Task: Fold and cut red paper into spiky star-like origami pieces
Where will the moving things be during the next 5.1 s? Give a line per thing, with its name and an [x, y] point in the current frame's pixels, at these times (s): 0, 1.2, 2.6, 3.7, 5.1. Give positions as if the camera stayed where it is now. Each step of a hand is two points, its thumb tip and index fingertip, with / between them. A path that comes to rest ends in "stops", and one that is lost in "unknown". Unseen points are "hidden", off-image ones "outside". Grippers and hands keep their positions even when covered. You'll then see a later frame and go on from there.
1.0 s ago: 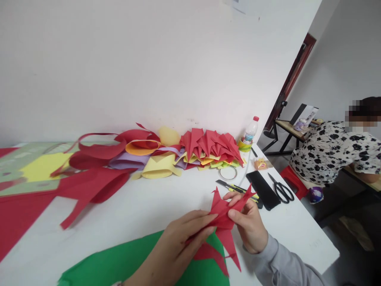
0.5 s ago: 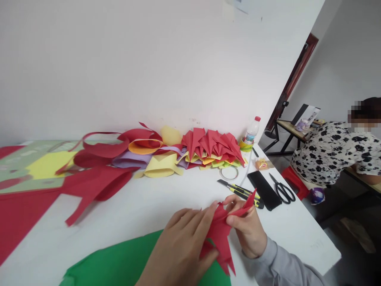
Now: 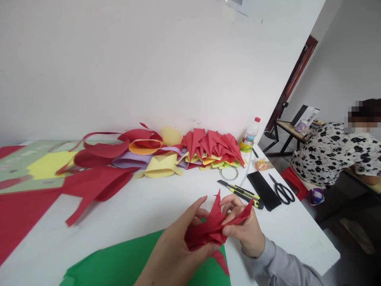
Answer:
red spiky origami piece: [213, 226] [215, 214] [214, 213] [208, 214] [212, 212]
left hand: [209, 238]/[207, 201] [212, 217]/[215, 213] [199, 222]/[210, 212] [194, 223]/[203, 222] [211, 223]/[211, 230]
right hand: [222, 234]/[222, 227] [218, 223]/[223, 210] [238, 201]/[238, 201] [241, 196]/[235, 199] [230, 204]/[232, 203]

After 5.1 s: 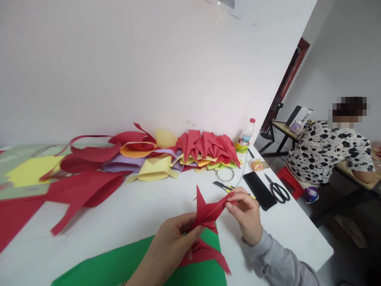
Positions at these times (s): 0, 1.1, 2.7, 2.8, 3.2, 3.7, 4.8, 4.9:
red spiky origami piece: [207, 214] [208, 217] [199, 220] [199, 220] [199, 218] [199, 218] [202, 215] [203, 215]
left hand: [206, 225]/[207, 232] [209, 229]/[197, 244] [185, 230]/[182, 242] [185, 232]/[184, 242] [183, 227]/[188, 232] [186, 222]/[191, 227] stops
right hand: [226, 204]/[227, 203] [235, 194]/[231, 197] [219, 215]/[216, 212] [220, 213]/[218, 212] [221, 211]/[221, 210] [222, 217]/[220, 208] [226, 209]/[227, 206] [226, 211]/[227, 204]

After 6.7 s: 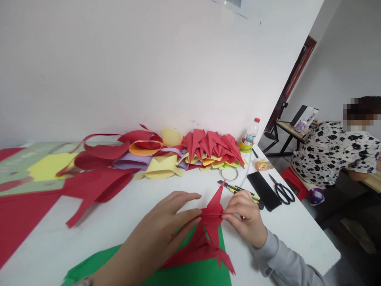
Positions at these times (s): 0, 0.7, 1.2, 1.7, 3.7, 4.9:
red spiky origami piece: [212, 216] [213, 220] [224, 250] [227, 227] [225, 144] [228, 146]
red spiky origami piece: [200, 249] [200, 249] [200, 249] [200, 249] [191, 250] [200, 251]
left hand: [194, 217]/[203, 217] [195, 217]/[203, 223] [219, 254]/[213, 252] unknown
right hand: [223, 214]/[222, 217] [245, 214]/[231, 200] [230, 216]/[227, 214] [220, 233]/[223, 230] [222, 137]/[225, 134] [205, 250]/[203, 246]

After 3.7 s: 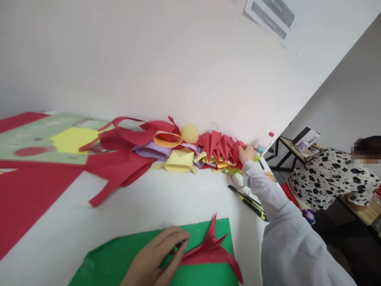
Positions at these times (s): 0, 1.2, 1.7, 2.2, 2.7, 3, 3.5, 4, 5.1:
red spiky origami piece: [208, 251] [211, 253] [211, 253] [211, 255] [211, 261] [212, 256] stops
left hand: [186, 245]/[191, 244] [190, 255]/[202, 259] [193, 258]/[203, 261] [201, 263]/[209, 259] [197, 272]/[207, 269] [199, 265]/[209, 257] [195, 257]/[199, 254] [193, 259]/[198, 263] [192, 262]/[198, 262]
right hand: [238, 145]/[241, 143] [220, 254]/[216, 250] [222, 261]/[220, 259] [218, 264]/[219, 255] [228, 254]/[227, 251] [226, 266]/[225, 267] [226, 262]/[222, 259] [220, 265]/[219, 254] [222, 271]/[222, 259]

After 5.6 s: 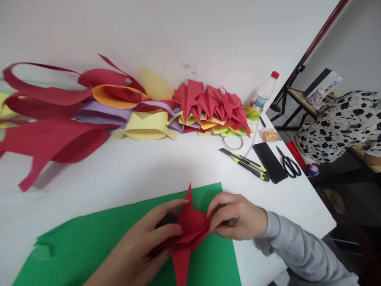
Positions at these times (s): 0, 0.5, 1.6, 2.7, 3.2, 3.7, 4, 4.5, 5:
red spiky origami piece: [190, 230] [182, 224] [186, 214] [193, 199] [192, 197] [179, 223] [184, 229] [183, 229] [189, 223]
right hand: [210, 232]/[212, 237] [217, 227]/[210, 224] [218, 206]/[208, 202] [211, 202]/[210, 205] [206, 204]/[206, 207] [206, 220]/[193, 221] [208, 230]/[193, 233] [187, 254]/[194, 209] [199, 228]/[198, 219]

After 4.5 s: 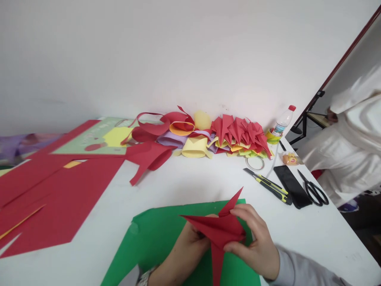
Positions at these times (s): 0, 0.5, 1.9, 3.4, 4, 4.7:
red spiky origami piece: [220, 229] [224, 224] [224, 224] [223, 219] [225, 219] [226, 224]
left hand: [228, 233]/[230, 227] [231, 234]/[231, 236] [224, 229]/[224, 227] [227, 228]/[226, 237] [226, 229]/[227, 237] [212, 221]/[221, 222]
right hand: [223, 249]/[229, 213] [232, 230]/[231, 223] [228, 229]/[232, 233] [232, 229]/[228, 221] [233, 223]/[232, 215] [232, 221]/[230, 221]

